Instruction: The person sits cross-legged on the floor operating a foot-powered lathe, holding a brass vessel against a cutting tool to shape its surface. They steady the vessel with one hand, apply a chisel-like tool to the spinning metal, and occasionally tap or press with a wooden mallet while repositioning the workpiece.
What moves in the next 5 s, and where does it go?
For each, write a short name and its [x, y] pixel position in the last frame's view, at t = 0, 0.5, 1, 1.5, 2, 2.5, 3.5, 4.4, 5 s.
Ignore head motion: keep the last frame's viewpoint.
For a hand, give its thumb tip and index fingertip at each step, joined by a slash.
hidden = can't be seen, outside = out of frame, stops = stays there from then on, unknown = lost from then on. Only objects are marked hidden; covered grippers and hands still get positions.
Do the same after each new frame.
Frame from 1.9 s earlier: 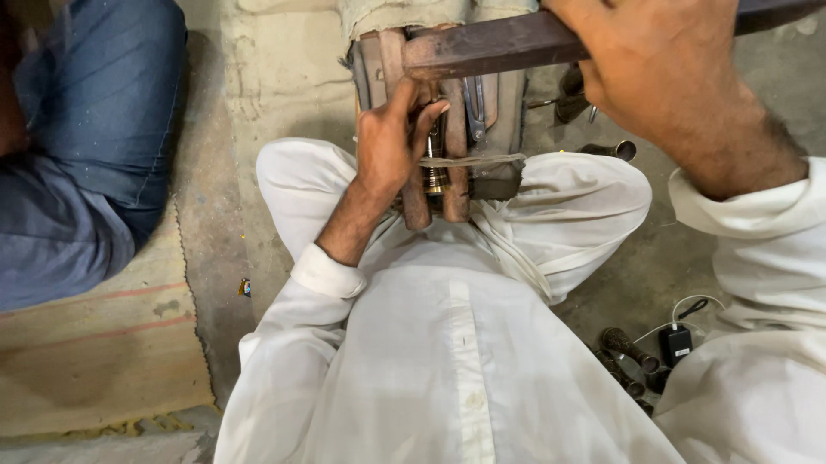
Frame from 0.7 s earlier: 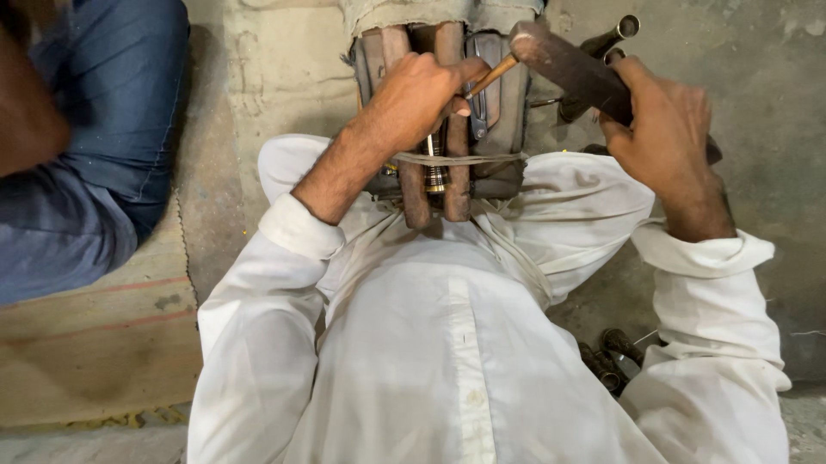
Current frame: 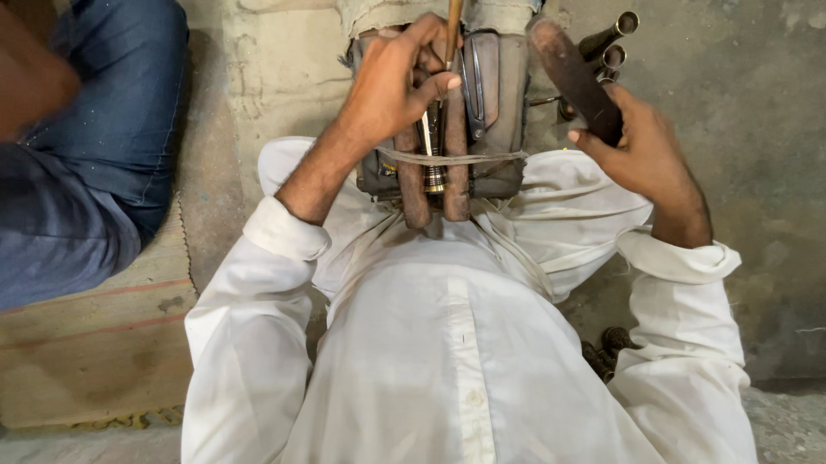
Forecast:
dark wooden mallet bar: [587, 98] [586, 106] [583, 83] [549, 33] hidden hidden [568, 56] hidden hidden
small wooden-handled chisel: [452, 45] [477, 95] [450, 88] [404, 84] [387, 93] [390, 87] [420, 92] [393, 83] [372, 99]
left hand: [460, 86]/[455, 48] [462, 111]/[478, 81] [446, 108]/[445, 78] [418, 105]/[402, 78] [414, 109]/[389, 102] [412, 101]/[401, 81] [421, 115]/[417, 83] [410, 103]/[396, 78] [403, 110]/[381, 106]
right hand: [574, 138]/[587, 106] [566, 131]/[588, 105] [580, 109]/[581, 66] [540, 49]/[527, 26] unknown

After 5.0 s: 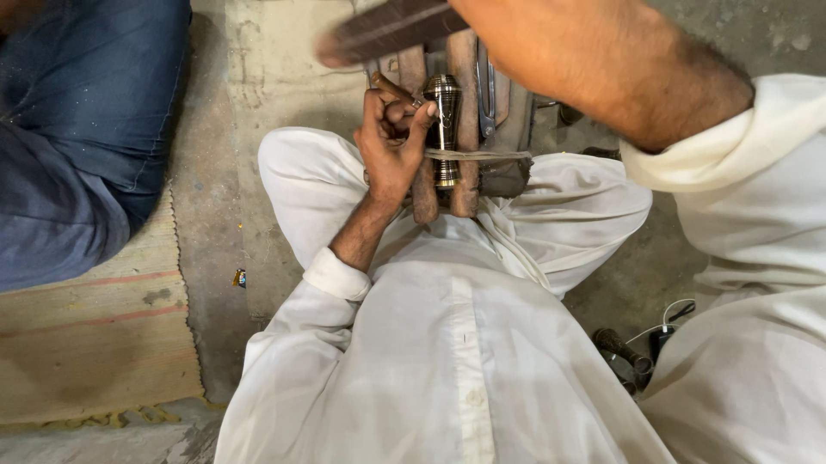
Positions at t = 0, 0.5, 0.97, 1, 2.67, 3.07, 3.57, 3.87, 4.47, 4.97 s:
dark wooden mallet bar: hidden [466, 39] [460, 68] [464, 62] [565, 26] [574, 23] [583, 20] [608, 31] [624, 76] [620, 105]
small wooden-handled chisel: [399, 93] [365, 85] [379, 84] [383, 78] [423, 76] [430, 76] [424, 73] [446, 80] [471, 95] [469, 109]
left hand: [429, 106]/[407, 101] [389, 92]/[371, 68] [402, 104]/[393, 75] [410, 103]/[402, 73] [442, 103]/[422, 76] [447, 106]/[429, 81] [441, 99]/[426, 75] [450, 106]/[440, 76] [470, 119]/[472, 88] [457, 121]/[470, 97]

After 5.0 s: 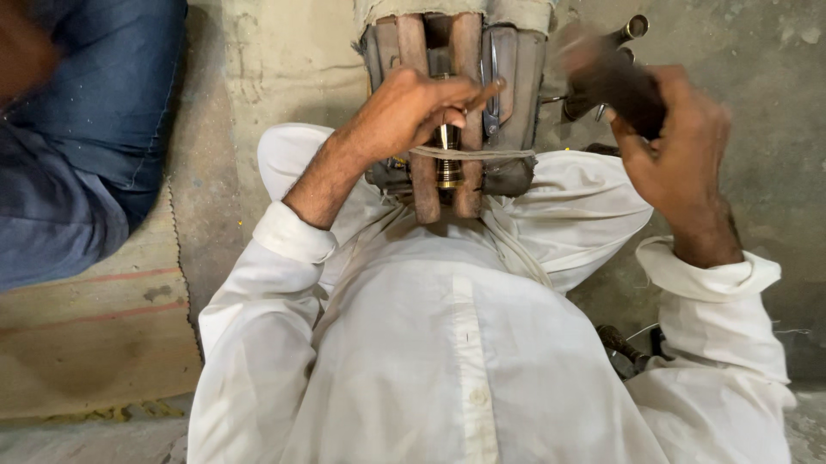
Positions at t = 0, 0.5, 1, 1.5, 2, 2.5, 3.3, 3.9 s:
dark wooden mallet bar: [635, 98] [462, 70] [454, 73] [542, 87] [529, 64] [475, 59] [615, 18] [646, 29]
small wooden-handled chisel: [475, 102] [377, 87] [376, 94] [435, 59] [427, 50] [385, 62] [440, 69] [476, 65]
left hand: [462, 115]/[477, 90] [400, 112]/[389, 84] [397, 118]/[386, 89] [448, 86]/[437, 58] [448, 70]/[433, 46] [412, 79]/[399, 54] [461, 85]/[445, 69] [469, 85]/[474, 50]
right hand: [611, 115]/[632, 83] [439, 96]/[462, 72] [416, 100]/[450, 64] [527, 95]/[511, 86] [495, 92]/[498, 63] [443, 95]/[465, 66] [600, 51]/[589, 8] [640, 55]/[647, 18]

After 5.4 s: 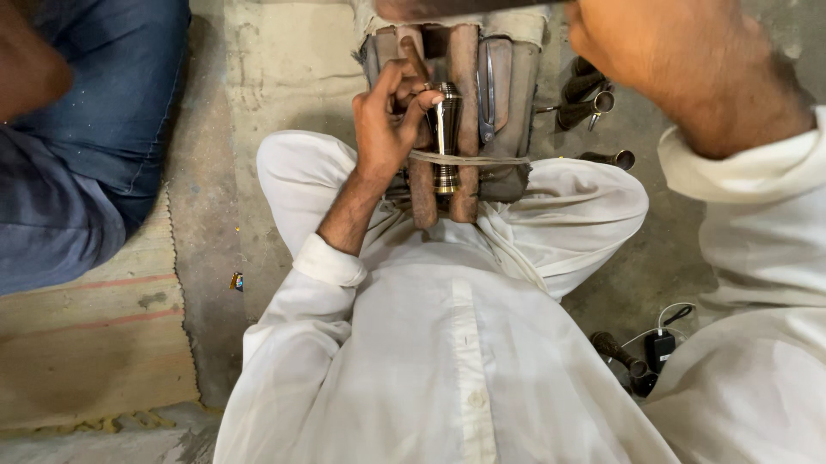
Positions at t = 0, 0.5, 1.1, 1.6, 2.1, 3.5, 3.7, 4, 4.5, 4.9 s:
dark wooden mallet bar: hidden hidden [482, 29] [469, 67] [599, 67] [613, 29] [605, 27] [591, 22] [571, 16] [626, 48]
small wooden-handled chisel: [421, 68] [405, 80] [366, 74] [401, 65] [462, 78] [441, 75] [425, 72] [408, 82] [406, 73] [456, 84]
left hand: [441, 88]/[421, 63] [432, 93]/[409, 87] [398, 83]/[376, 61] [424, 93]/[416, 67] [464, 104]/[458, 70] [448, 96]/[443, 65] [443, 92]/[429, 70] [433, 97]/[412, 83] [433, 85]/[421, 71] [463, 106]/[453, 75]

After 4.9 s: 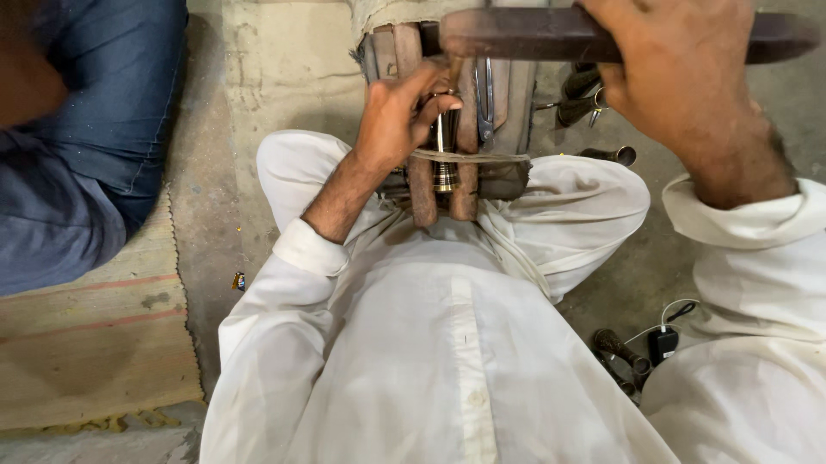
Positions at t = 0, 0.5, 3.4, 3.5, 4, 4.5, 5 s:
dark wooden mallet bar: [626, 35] [629, 52] [481, 6] [501, 13] [601, 37] [642, 57] [458, 84]
small wooden-handled chisel: [452, 77] [476, 82] [398, 89] [399, 84] [444, 83] [458, 93] [367, 85]
left hand: [460, 100]/[449, 68] [471, 109]/[471, 74] [426, 101]/[410, 84] [430, 97]/[415, 80] [456, 98]/[441, 79] [460, 103]/[447, 85] [391, 96]/[374, 78]
right hand: [610, 57]/[604, 15] [609, 83]/[628, 43] [508, 38]/[525, 4] [502, 46]/[522, 14] [597, 51]/[583, 14] [624, 70]/[615, 36] [419, 107]/[450, 68]

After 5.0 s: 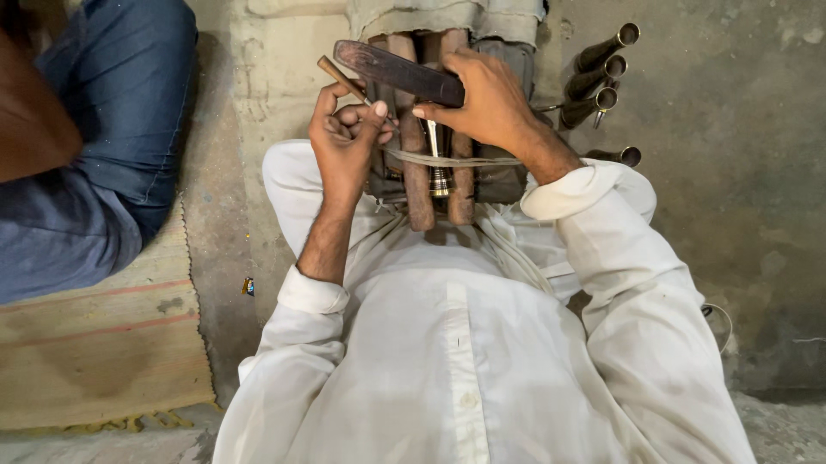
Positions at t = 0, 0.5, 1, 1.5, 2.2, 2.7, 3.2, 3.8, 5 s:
dark wooden mallet bar: [445, 89] [491, 65] [545, 25] [621, 28] [607, 75] [596, 107] [588, 96] [607, 33] hidden
small wooden-handled chisel: [357, 93] [386, 77] [416, 78] [449, 76] [477, 82] [481, 95] [419, 74] [452, 86] [407, 76]
left hand: [381, 103]/[364, 86] [410, 95]/[396, 74] [436, 96]/[417, 91] [456, 97]/[445, 70] [470, 104]/[480, 67] [470, 111]/[484, 84] [437, 100]/[422, 69] [453, 109]/[450, 74] [430, 97]/[414, 71]
right hand: [407, 112]/[437, 74] [455, 95]/[467, 75] [548, 53]/[550, 11] [621, 59]/[629, 24] [598, 104]/[608, 66] [594, 124]/[606, 95] [584, 113]/[591, 79] [604, 66]/[594, 23] unknown

